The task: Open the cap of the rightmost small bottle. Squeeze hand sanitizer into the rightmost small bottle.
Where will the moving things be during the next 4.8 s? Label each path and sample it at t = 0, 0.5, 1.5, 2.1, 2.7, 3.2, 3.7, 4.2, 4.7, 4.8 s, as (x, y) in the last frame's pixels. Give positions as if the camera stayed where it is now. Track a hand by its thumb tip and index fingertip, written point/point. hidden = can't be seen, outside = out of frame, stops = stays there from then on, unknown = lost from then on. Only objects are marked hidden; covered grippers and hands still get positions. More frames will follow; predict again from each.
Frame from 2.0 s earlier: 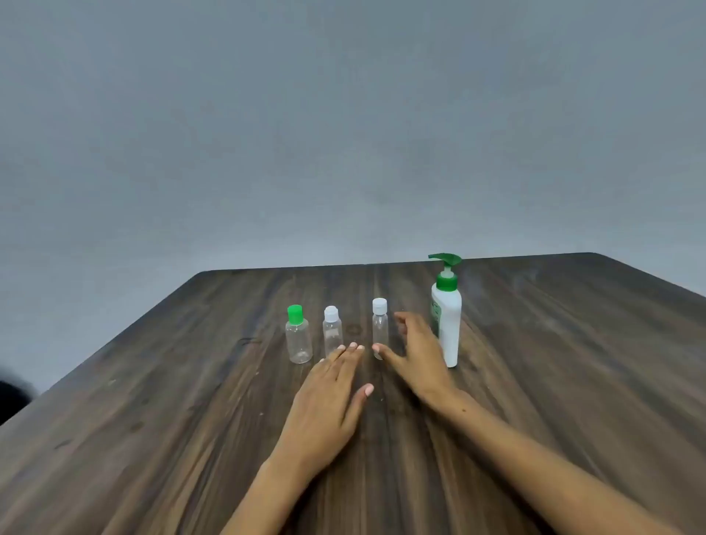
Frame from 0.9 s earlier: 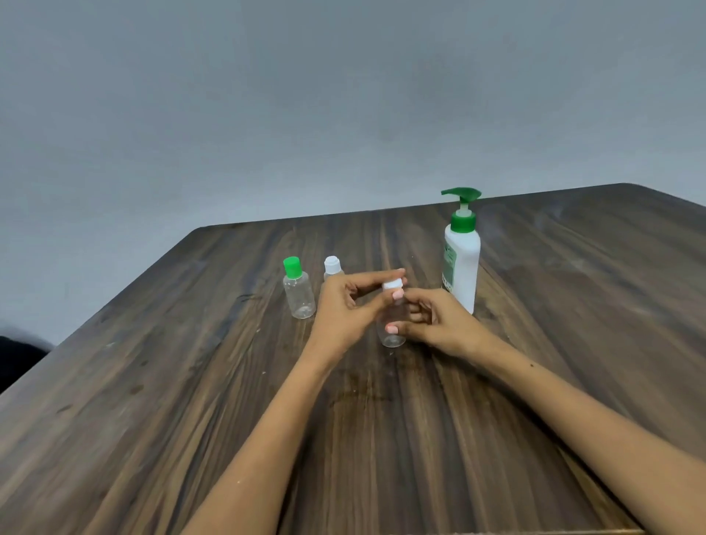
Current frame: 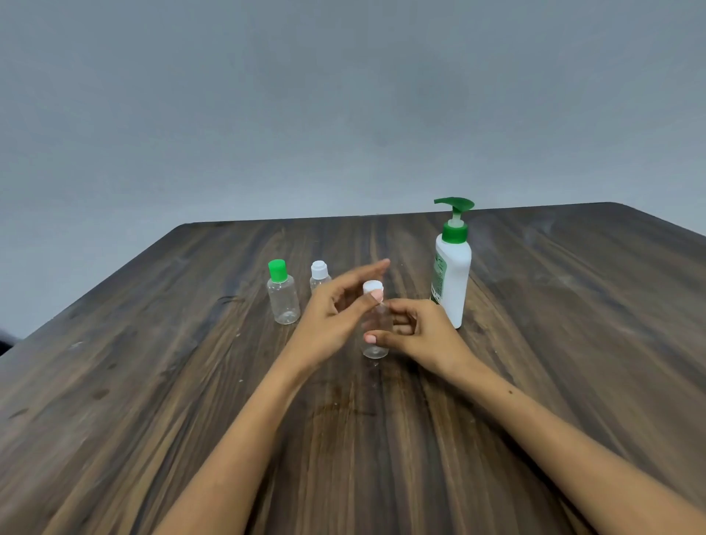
small clear plastic bottle: (375, 331) (373, 333) (378, 342) (376, 342) (379, 343) (377, 343) (376, 344) (397, 319) (412, 302) (412, 298)
white bottle cap: (373, 289) (376, 291) (298, 350) (290, 358) stops
white sanitizer bottle with green pump: (451, 272) (451, 272) (451, 272) (451, 272) (451, 272) (453, 278) (461, 330) stops
left hand: (378, 291)/(388, 263) (380, 289)/(387, 271) (309, 366)/(295, 343) (330, 372)/(322, 324) (389, 346)/(377, 326) (388, 348)/(373, 327) (388, 347)/(373, 326) (409, 314)/(399, 289) (425, 299)/(415, 271) (426, 294)/(417, 266)
right hand: (367, 337)/(367, 315) (364, 340)/(363, 318) (368, 355)/(369, 336) (368, 357)/(374, 335) (429, 308)/(451, 300) (442, 276)/(459, 258) (443, 335)/(463, 287) (457, 282)/(470, 211) (462, 262)/(447, 213) (462, 258)/(448, 209)

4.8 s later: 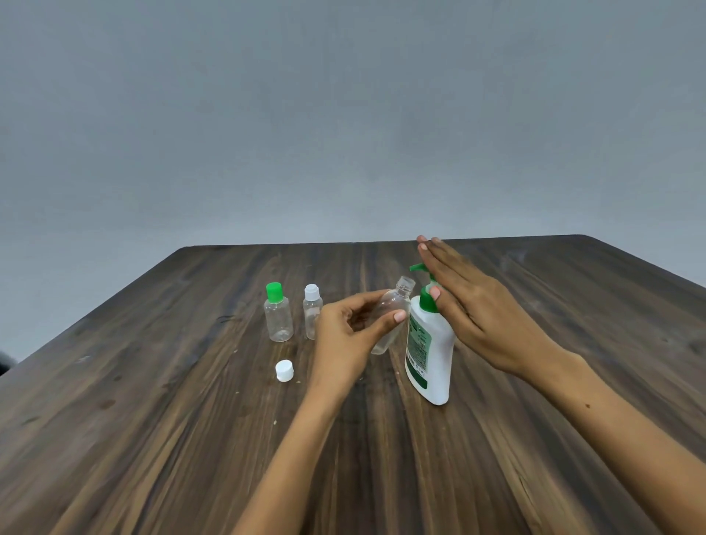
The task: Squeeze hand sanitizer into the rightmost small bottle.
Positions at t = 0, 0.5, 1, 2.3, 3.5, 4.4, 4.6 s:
right hand: (430, 285)/(420, 244) (425, 281)/(412, 244) (423, 283)/(409, 249) (422, 282)/(403, 255) (428, 287)/(405, 265) (430, 280)/(404, 263) (432, 278)/(406, 259)

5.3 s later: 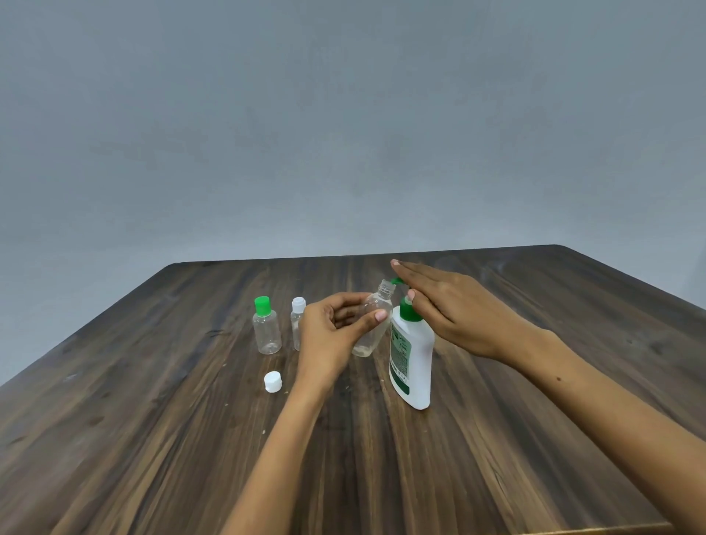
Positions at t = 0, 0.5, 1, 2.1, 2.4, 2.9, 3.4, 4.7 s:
right hand: (408, 289)/(392, 259) (404, 297)/(388, 268) (406, 295)/(388, 269) (409, 293)/(385, 267) (409, 293)/(384, 267) (411, 295)/(386, 270) stops

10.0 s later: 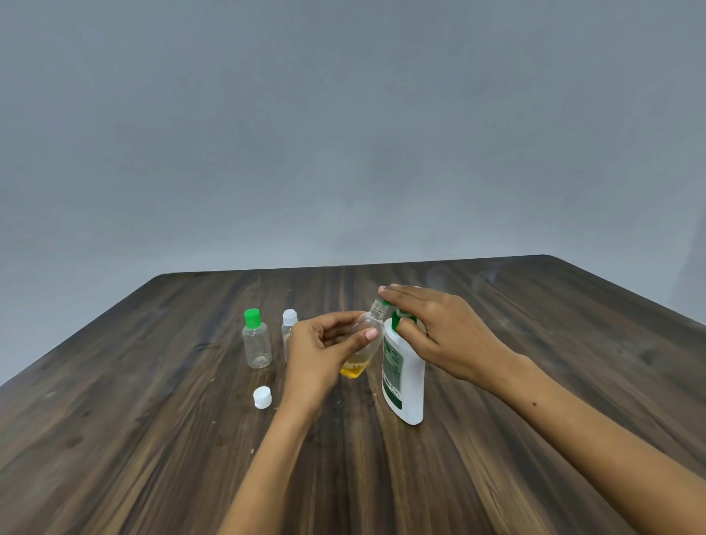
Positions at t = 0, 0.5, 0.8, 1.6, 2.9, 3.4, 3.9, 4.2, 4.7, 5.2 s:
right hand: (401, 314)/(379, 291) (407, 306)/(378, 279) (406, 306)/(379, 280) (402, 309)/(379, 280) (402, 310)/(380, 286) (401, 307)/(378, 279) (385, 313)/(379, 284) (387, 310)/(377, 280) (387, 315)/(377, 286) (383, 316)/(376, 281)

